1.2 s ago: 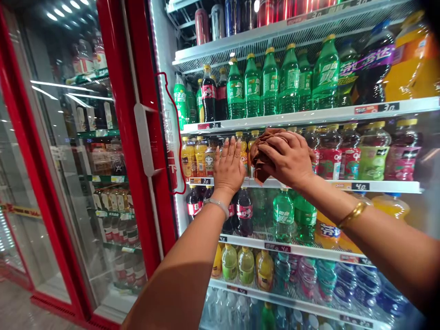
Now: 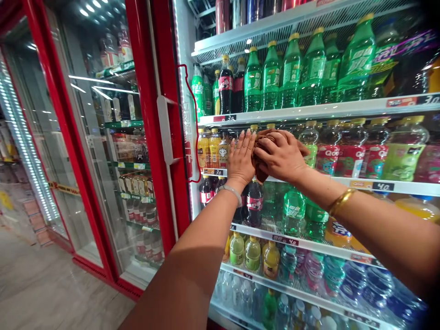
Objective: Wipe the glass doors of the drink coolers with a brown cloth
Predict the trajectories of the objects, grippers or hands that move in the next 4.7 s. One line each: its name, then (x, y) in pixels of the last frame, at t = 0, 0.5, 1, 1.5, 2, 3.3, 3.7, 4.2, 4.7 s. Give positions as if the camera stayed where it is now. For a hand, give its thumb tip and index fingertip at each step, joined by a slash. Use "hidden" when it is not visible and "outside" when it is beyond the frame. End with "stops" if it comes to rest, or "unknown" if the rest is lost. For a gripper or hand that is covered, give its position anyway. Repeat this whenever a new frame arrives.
brown cloth: (273, 153) (273, 147) (245, 161) (236, 149) (237, 150) (241, 192) (230, 179) (232, 180) (246, 181)
left hand: (251, 154)/(254, 135) (224, 153)/(229, 137) (221, 153)/(225, 136) (219, 151)/(219, 135) (218, 151)/(219, 135) (218, 179)/(217, 164) (218, 182)/(216, 168) stops
right hand: (259, 163)/(255, 152) (260, 157)/(257, 145) (233, 168)/(229, 157) (223, 158)/(221, 150) (224, 160)/(222, 149) (234, 198)/(229, 192) (221, 185)/(217, 177) (222, 185)/(218, 177) (237, 188)/(233, 180)

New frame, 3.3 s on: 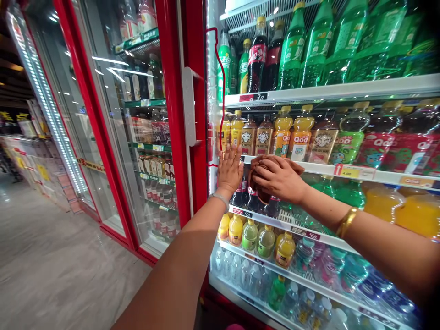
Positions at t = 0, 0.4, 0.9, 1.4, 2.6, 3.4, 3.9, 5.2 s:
brown cloth: (268, 177) (256, 163) (258, 163) (276, 165) (273, 177) (300, 200) (321, 206) (394, 213)
left hand: (241, 162)/(241, 146) (240, 166)/(239, 151) (240, 168)/(239, 152) (241, 168)/(239, 152) (242, 183)/(239, 167) (274, 202)/(274, 183) (305, 218)/(297, 190) (379, 233)/(367, 196)
right hand: (259, 183)/(254, 177) (246, 168)/(242, 160) (247, 169)/(243, 160) (264, 172)/(260, 164) (262, 183)/(259, 174) (289, 205)/(282, 197) (311, 215)/(300, 202) (390, 221)/(372, 204)

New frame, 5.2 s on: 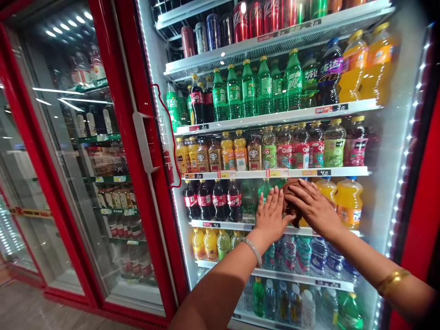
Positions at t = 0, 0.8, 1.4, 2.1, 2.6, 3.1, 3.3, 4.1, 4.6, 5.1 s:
brown cloth: (296, 199) (314, 183) (337, 187) (385, 151) outside outside outside outside outside outside
left hand: (292, 215)/(281, 191) (314, 200)/(298, 177) (337, 202)/(319, 177) (382, 194)/(365, 163) outside/(427, 119) outside outside outside outside outside
right hand: (295, 205)/(284, 196) (313, 195)/(304, 182) (333, 204)/(322, 190) (398, 156)/(378, 160) outside/(430, 121) outside outside outside outside outside

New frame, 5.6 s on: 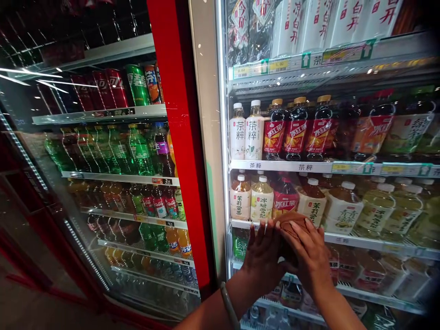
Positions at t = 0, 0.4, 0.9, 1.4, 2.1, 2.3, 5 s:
brown cloth: (294, 235) (274, 247) (255, 260) (235, 257) (192, 255) (189, 251) hidden
left hand: (292, 264)/(277, 229) (274, 273)/(262, 238) (255, 283)/(244, 247) (233, 282)/(223, 248) (187, 277)/(186, 249) (182, 274)/(184, 245) (152, 268)/(149, 252)
right hand: (286, 247)/(282, 234) (269, 258)/(262, 244) (246, 268)/(239, 255) (226, 269)/(219, 257) (184, 268)/(177, 261) (180, 261)/(173, 255) unknown

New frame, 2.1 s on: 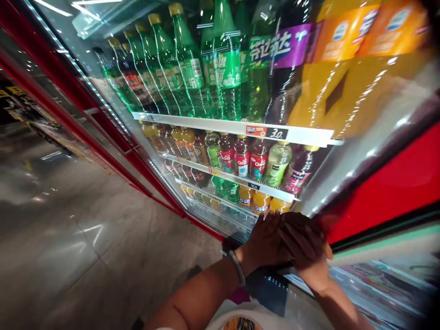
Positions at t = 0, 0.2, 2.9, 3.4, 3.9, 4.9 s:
brown cloth: (302, 235) (296, 228) hidden (247, 212) (225, 216) (214, 212)
left hand: (292, 252)/(287, 221) (283, 246)/(281, 215) (237, 221)/(234, 208) (228, 216)/(225, 204) (223, 218)/(218, 204) (212, 216)/(209, 202)
right hand: (291, 244)/(281, 234) (282, 234)/(273, 225) unknown

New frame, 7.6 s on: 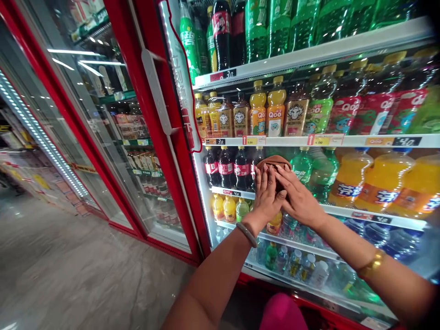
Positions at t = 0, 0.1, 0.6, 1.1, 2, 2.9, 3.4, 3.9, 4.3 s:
brown cloth: (273, 172) (276, 175) (248, 175) (258, 171) (255, 180) (239, 178) (224, 177) (224, 195) (242, 212)
left hand: (284, 193)/(272, 169) (287, 188)/(274, 165) (250, 180)/(249, 167) (260, 179)/(261, 165) (253, 190)/(261, 182) (238, 188)/(244, 176) (226, 187)/(226, 172) (227, 203)/(227, 188) (241, 215)/(242, 206)
right hand: (279, 195)/(276, 174) (289, 186)/(279, 169) (284, 169)/(277, 154) (286, 169)/(277, 154) (275, 172)/(269, 157) (267, 183)/(257, 172) (267, 183)/(256, 172) (266, 183)/(254, 172) (268, 186)/(258, 174)

